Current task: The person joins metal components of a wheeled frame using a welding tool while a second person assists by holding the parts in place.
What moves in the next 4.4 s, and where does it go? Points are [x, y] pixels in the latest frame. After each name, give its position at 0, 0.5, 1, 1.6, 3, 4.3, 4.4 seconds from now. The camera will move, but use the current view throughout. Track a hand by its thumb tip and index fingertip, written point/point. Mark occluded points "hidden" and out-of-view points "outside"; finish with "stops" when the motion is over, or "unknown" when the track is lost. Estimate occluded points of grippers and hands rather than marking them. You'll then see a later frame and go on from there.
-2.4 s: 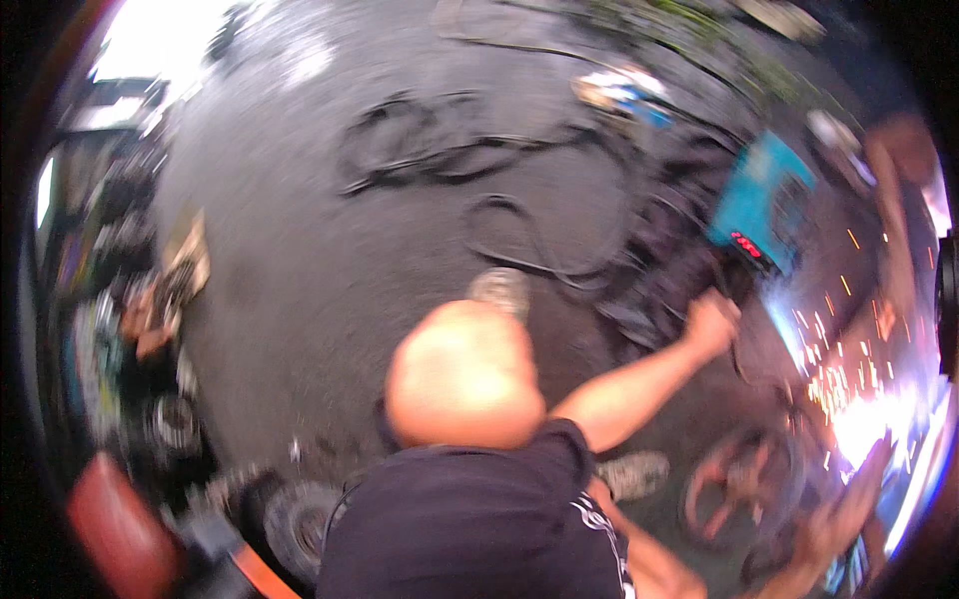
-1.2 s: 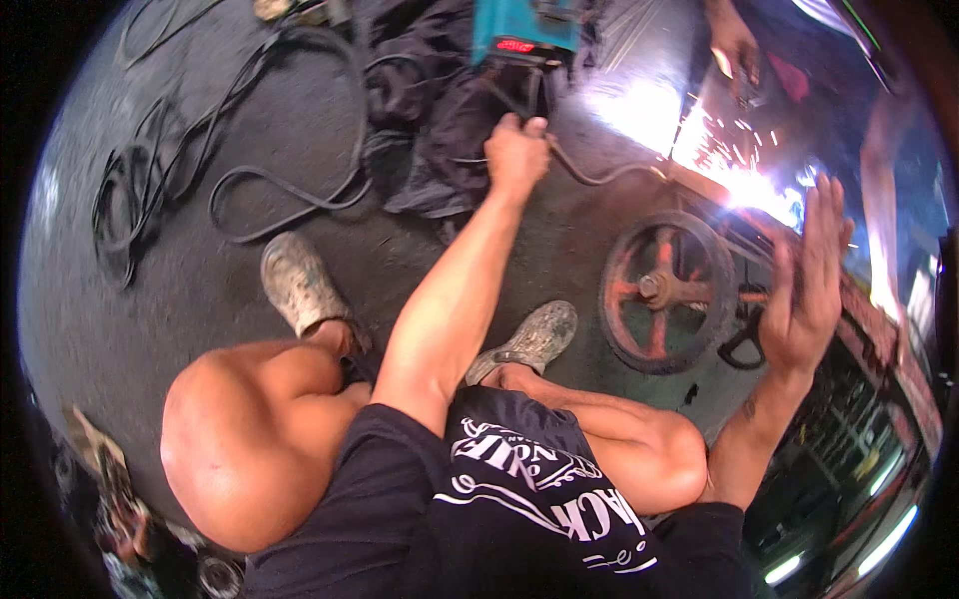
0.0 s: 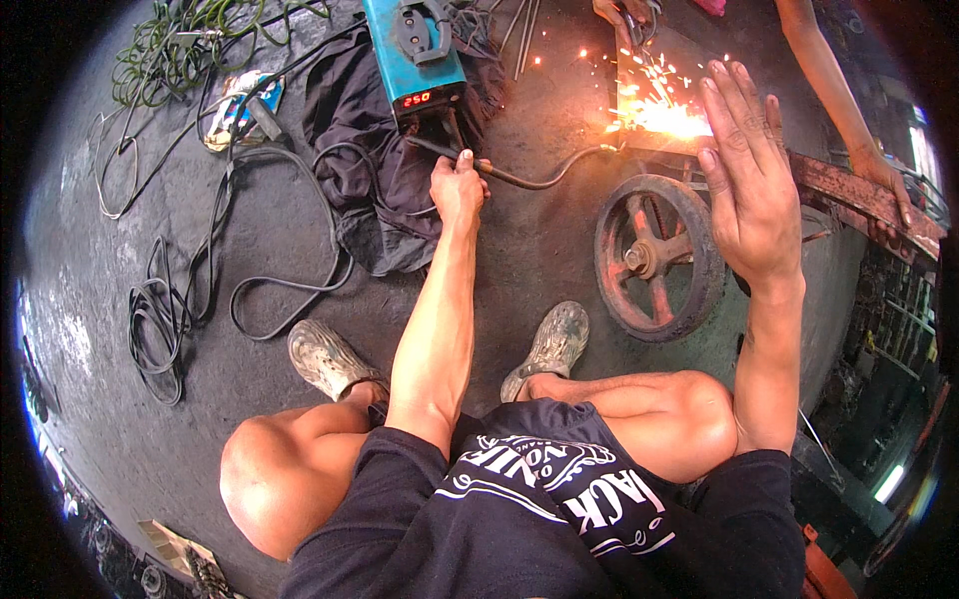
left hand: [468, 150]/[472, 162] [470, 148]/[472, 157] [470, 149]/[474, 161] [476, 147]/[477, 160] [480, 145]/[485, 155] [489, 157]/[489, 165] [468, 149]/[478, 157]
right hand: [721, 148]/[708, 83] [718, 153]/[707, 92] [721, 154]/[710, 90] [750, 161]/[744, 86] [724, 150]/[718, 85] [596, 553]/[555, 552] [546, 561]/[512, 558]

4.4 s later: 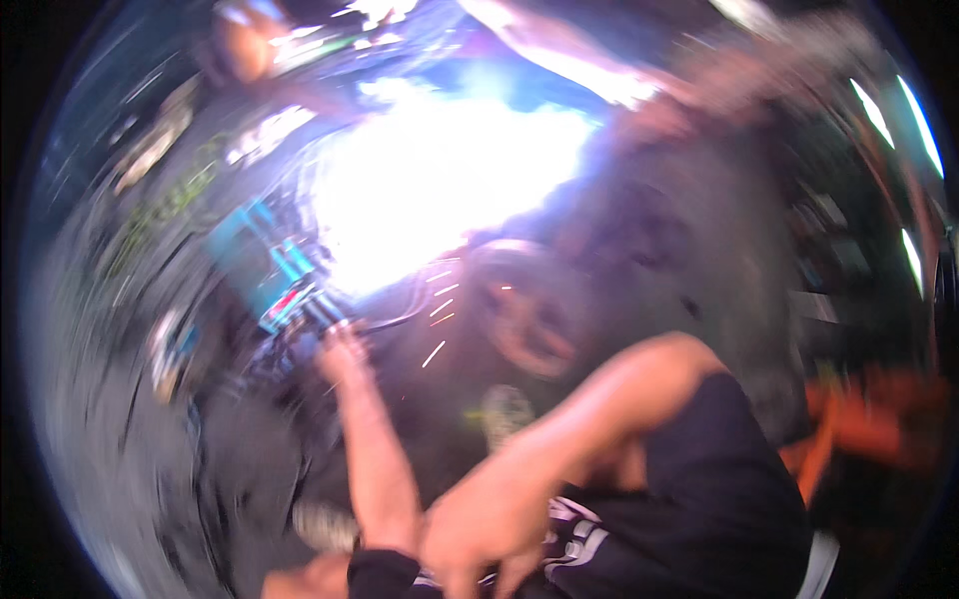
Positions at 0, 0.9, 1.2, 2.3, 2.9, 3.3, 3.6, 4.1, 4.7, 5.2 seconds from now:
bent dark metal rod: [381, 323] [367, 347] [388, 345] [373, 343] [380, 341] [381, 340] stops
left hand: [345, 322]/[357, 324] [323, 345]/[332, 348] [329, 343]/[348, 350] [324, 342]/[334, 345] [324, 341]/[333, 344] [325, 339]/[334, 342] [325, 337]/[334, 341] [328, 336]/[337, 337] stops
right hand: outside [405, 403]/[346, 365] [430, 299]/[393, 243] [400, 330]/[356, 294] [440, 268]/[407, 220] [442, 265]/[410, 219] stops

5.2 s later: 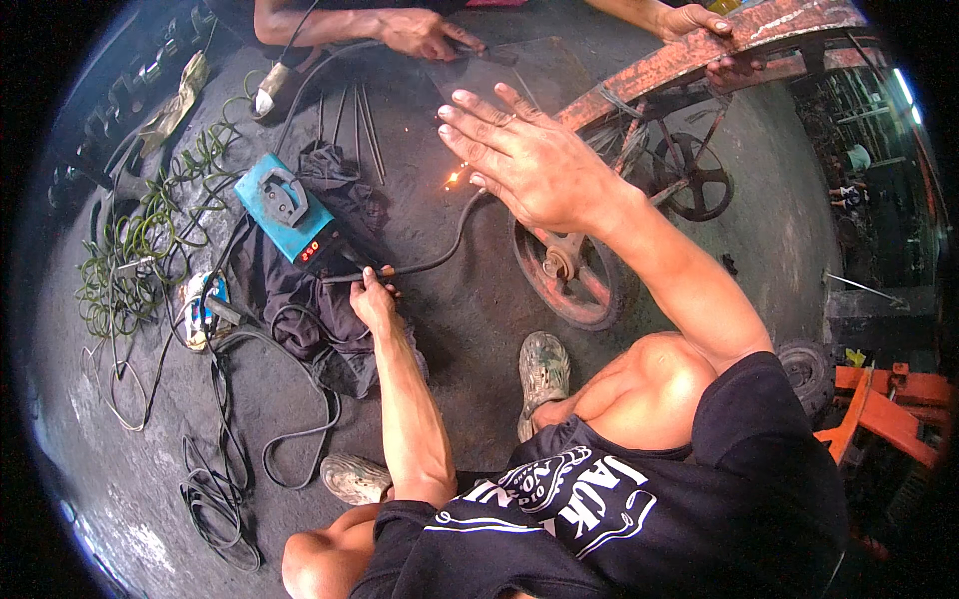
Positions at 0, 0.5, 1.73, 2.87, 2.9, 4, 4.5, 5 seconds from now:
bent dark metal rod: [421, 267] [422, 266] [422, 264] [422, 263] [422, 263] [422, 265] [447, 249] [444, 242]
left hand: [367, 268]/[377, 271] [368, 266]/[377, 268] [366, 265]/[373, 268] [368, 264]/[376, 267] [368, 266]/[376, 269] [368, 264]/[378, 270] [388, 242]/[388, 250] [388, 239]/[389, 245]
right hand: [478, 177]/[445, 132] [497, 154]/[465, 110] [499, 161]/[469, 115] [500, 159]/[469, 116] [500, 162]/[468, 117] [508, 152]/[476, 104] [523, 132]/[485, 91] [502, 144]/[468, 96]

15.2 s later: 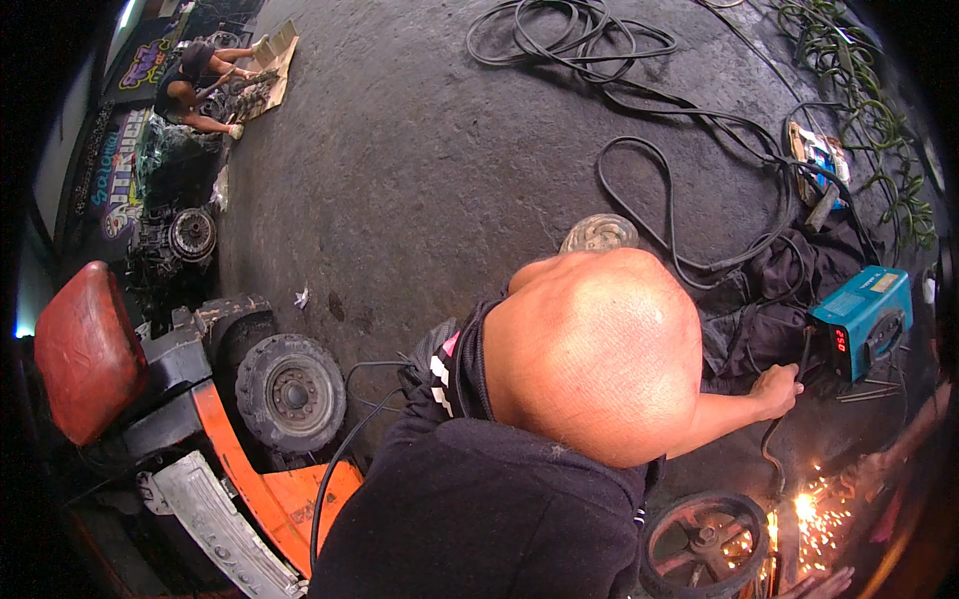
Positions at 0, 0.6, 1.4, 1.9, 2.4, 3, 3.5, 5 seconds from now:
right hand: [815, 579]/[850, 567] [818, 574]/[849, 565] [819, 571]/[851, 562] [803, 589]/[827, 584] [817, 574]/[852, 564] [818, 570]/[854, 561] unknown

